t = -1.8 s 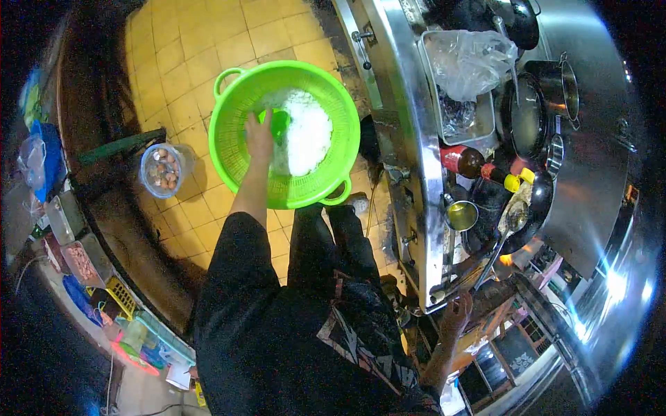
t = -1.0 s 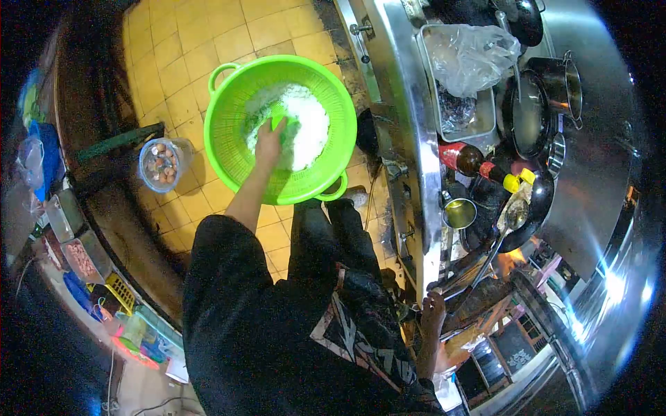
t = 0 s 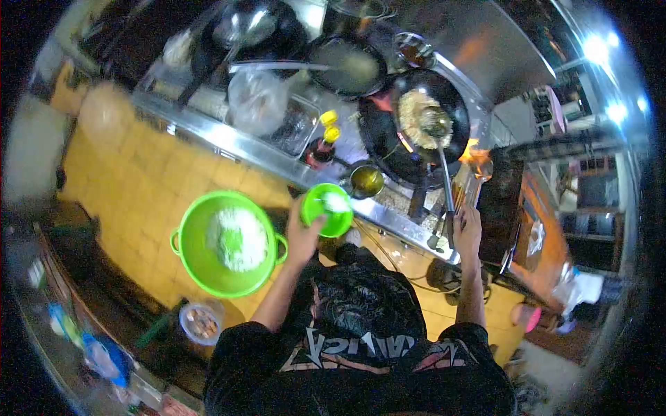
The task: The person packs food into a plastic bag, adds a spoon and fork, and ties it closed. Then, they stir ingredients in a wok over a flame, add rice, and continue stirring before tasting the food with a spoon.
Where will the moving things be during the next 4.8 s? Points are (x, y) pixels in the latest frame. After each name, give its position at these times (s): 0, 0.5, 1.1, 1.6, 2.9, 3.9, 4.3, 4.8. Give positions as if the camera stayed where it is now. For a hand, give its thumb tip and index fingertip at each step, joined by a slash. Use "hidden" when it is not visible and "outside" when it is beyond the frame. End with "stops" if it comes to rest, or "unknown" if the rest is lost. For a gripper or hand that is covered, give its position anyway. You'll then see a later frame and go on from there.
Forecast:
small green plastic bowl: (328, 209) (478, 108) (216, 235) (238, 250) stops
long-handled metal ladle: (444, 168) (441, 163) (460, 145) (441, 154) (461, 170) (443, 142) (459, 178) (471, 163)
black wok of fried rice: (425, 120) (425, 120) (425, 120) (425, 120) (451, 145) (425, 114) (440, 135) (454, 149)
left hand: (321, 214)/(302, 197) (457, 123)/(476, 96) (220, 220)/(196, 241) (310, 233)/(312, 237) (449, 228)/(446, 236) (415, 191)/(408, 193) (443, 204)/(442, 206) (456, 239)/(453, 248)
right hand: (457, 218)/(463, 206) (447, 218)/(450, 211) (463, 212)/(471, 199) (447, 207)/(446, 207) (486, 237)/(488, 219) (454, 187)/(457, 182) (499, 240)/(498, 220) (500, 237)/(503, 215)

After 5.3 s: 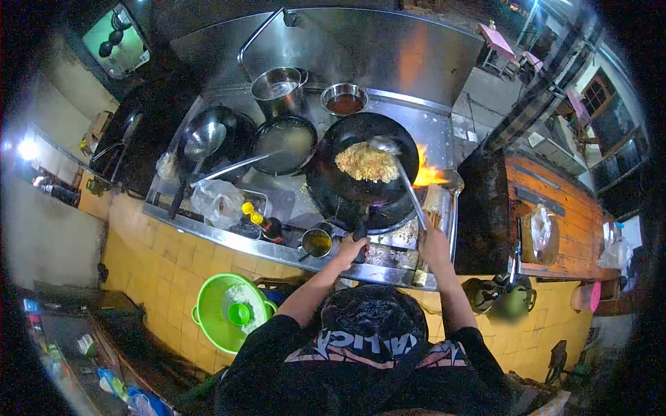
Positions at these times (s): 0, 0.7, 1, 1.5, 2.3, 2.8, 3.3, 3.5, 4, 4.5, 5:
long-handled metal ladle: (404, 179) (391, 190) (391, 185) (401, 186) (393, 213) (391, 195) (408, 170) (388, 195) (390, 211) (408, 176) (393, 179)
black wok of fried rice: (368, 160) (367, 159) (367, 159) (367, 159) (372, 185) (368, 161) (368, 159) (370, 180) (372, 191) (369, 172) (368, 160)
left hand: (370, 239)/(367, 241) (367, 238)/(366, 241) (368, 240)/(365, 241) (369, 237)/(369, 242) (375, 242)/(373, 249) (369, 240)/(367, 239) (371, 236)/(369, 238) (388, 231)/(387, 237) (387, 260)/(384, 266) (369, 243)/(368, 248) (367, 236)/(366, 238)
right hand: (424, 239)/(428, 215) (404, 233)/(404, 237) (412, 246)/(418, 229) (418, 224)/(418, 221) (440, 268)/(432, 247) (422, 224)/(421, 221) (428, 206)/(433, 207) (422, 228)/(425, 226) (440, 266)/(432, 244) (439, 248)/(442, 233) (407, 224)/(414, 225)

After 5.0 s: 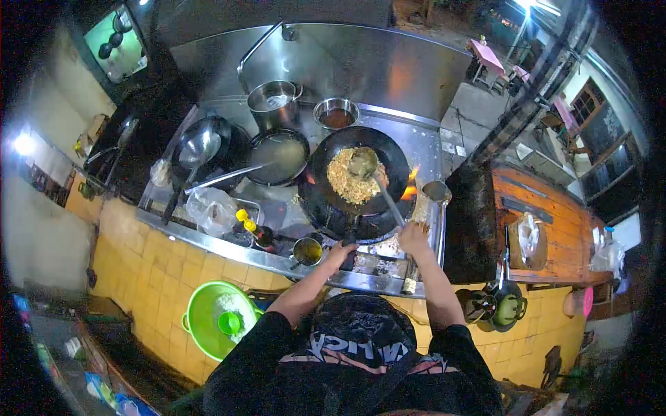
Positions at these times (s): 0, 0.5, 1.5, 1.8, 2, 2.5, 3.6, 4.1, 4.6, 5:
long-handled metal ladle: (382, 190) (377, 217) (383, 196) (384, 195) (392, 186) (380, 197) (374, 221) (383, 222) (383, 207) (377, 187)
black wok of fried rice: (358, 172) (359, 197) (360, 172) (357, 172) (357, 172) (356, 171) (361, 201) (362, 203) (359, 187) (357, 171)
left hand: (357, 245)/(356, 247) (370, 235)/(368, 243) (357, 244)/(354, 246) (357, 245)/(353, 246) (357, 244)/(353, 244) (357, 244)/(353, 244) (375, 271)/(375, 277) (377, 282)/(374, 291) (359, 252)/(358, 257) (359, 244)/(357, 248)
right hand: (396, 233)/(403, 234) (434, 260)/(431, 241) (409, 242)/(407, 222) (407, 241)/(407, 225) (404, 235)/(405, 227) (410, 246)/(413, 230) (436, 270)/(422, 250) (428, 278)/(419, 256) (401, 240)/(402, 237) (398, 220)/(408, 217)

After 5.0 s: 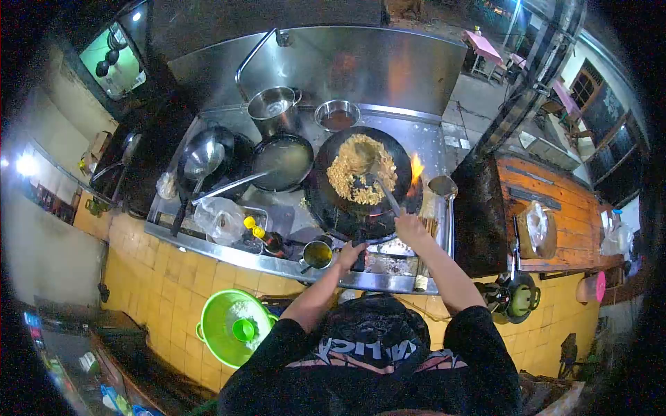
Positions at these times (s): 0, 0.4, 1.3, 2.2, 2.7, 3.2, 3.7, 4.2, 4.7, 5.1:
long-handled metal ladle: (383, 186) (379, 203) (401, 196) (380, 193) (383, 210) (389, 222) (390, 191) (381, 199) (379, 217) (394, 207)
black wok of fried rice: (361, 172) (360, 178) (365, 203) (362, 171) (356, 197) (365, 197) (365, 176) (363, 172) (362, 191) (364, 192)
left hand: (368, 244)/(367, 247) (373, 238)/(373, 245) (382, 287)/(382, 292) (365, 242)/(364, 247) (395, 241)/(392, 249) (377, 249)/(375, 259) (367, 246)/(365, 250) (367, 244)/(367, 248) (370, 247)/(370, 255) (372, 253)/(371, 264)
right hand: (405, 217)/(415, 214) (398, 236)/(402, 227) (450, 254)/(444, 229) (411, 238)/(412, 224) (434, 248)/(427, 228) (435, 269)/(428, 249) (422, 248)/(423, 230) (398, 245)/(403, 231) (428, 262)/(428, 244) (432, 256)/(433, 235)

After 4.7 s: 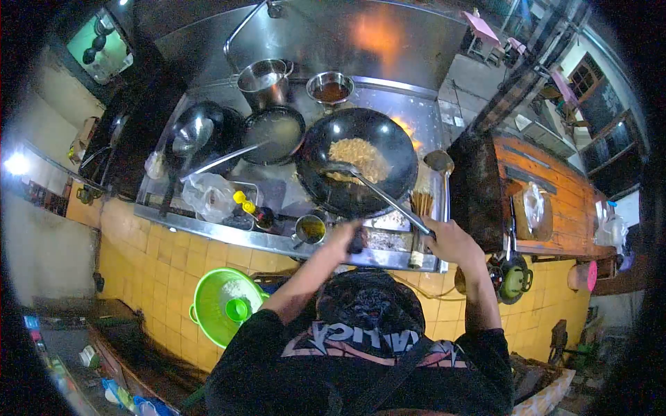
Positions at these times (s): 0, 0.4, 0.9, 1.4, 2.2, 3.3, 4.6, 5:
long-handled metal ladle: (375, 189) (390, 180) (394, 168) (371, 183) (381, 178) (377, 189) (390, 183) (389, 160)
black wok of fried rice: (357, 163) (358, 164) (357, 144) (358, 168) (357, 161) (359, 166) (358, 166) (359, 145)
left hand: (365, 222)/(365, 230) (368, 228)/(367, 239) (361, 219)/(360, 222) (379, 213)/(377, 225) (365, 234)/(364, 239) (370, 205)/(368, 216) (363, 230)/(362, 241) (359, 217)/(356, 219)
right hand: (427, 238)/(426, 219) (429, 232)/(430, 210) (423, 199)/(424, 198) (435, 232)/(431, 212) (406, 217)/(408, 210) (439, 231)/(430, 215) (431, 232)/(424, 215) (414, 224)/(414, 202)

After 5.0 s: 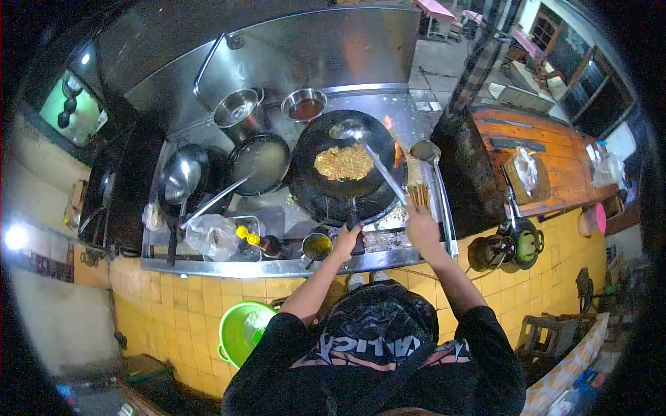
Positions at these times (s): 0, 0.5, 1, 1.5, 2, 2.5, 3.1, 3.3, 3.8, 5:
long-handled metal ladle: (377, 162) (374, 183) (371, 204) (507, 268) (549, 346) (558, 345) (536, 318) (521, 306) (484, 253) (548, 283)
small metal spoon: hidden hidden hidden hidden hidden hidden hidden (528, 211) (517, 193) (599, 288)
left hand: (361, 224)/(358, 227) (354, 236)/(354, 238) (364, 281)/(365, 283) (488, 307)/(482, 306) (525, 361)/(525, 358) (537, 357)/(537, 353) (512, 360)/(509, 358) (500, 356)/(496, 355) (476, 317)/(471, 317) (524, 313)/(522, 309)
right hand: (414, 218)/(410, 198) (388, 226)/(389, 214) (386, 238)/(383, 239) (490, 320)/(494, 305) outside/(483, 415) (499, 382)/(497, 381) (515, 329)/(512, 328) (522, 293)/(518, 292) (507, 201)/(504, 208) (579, 300)/(577, 298)

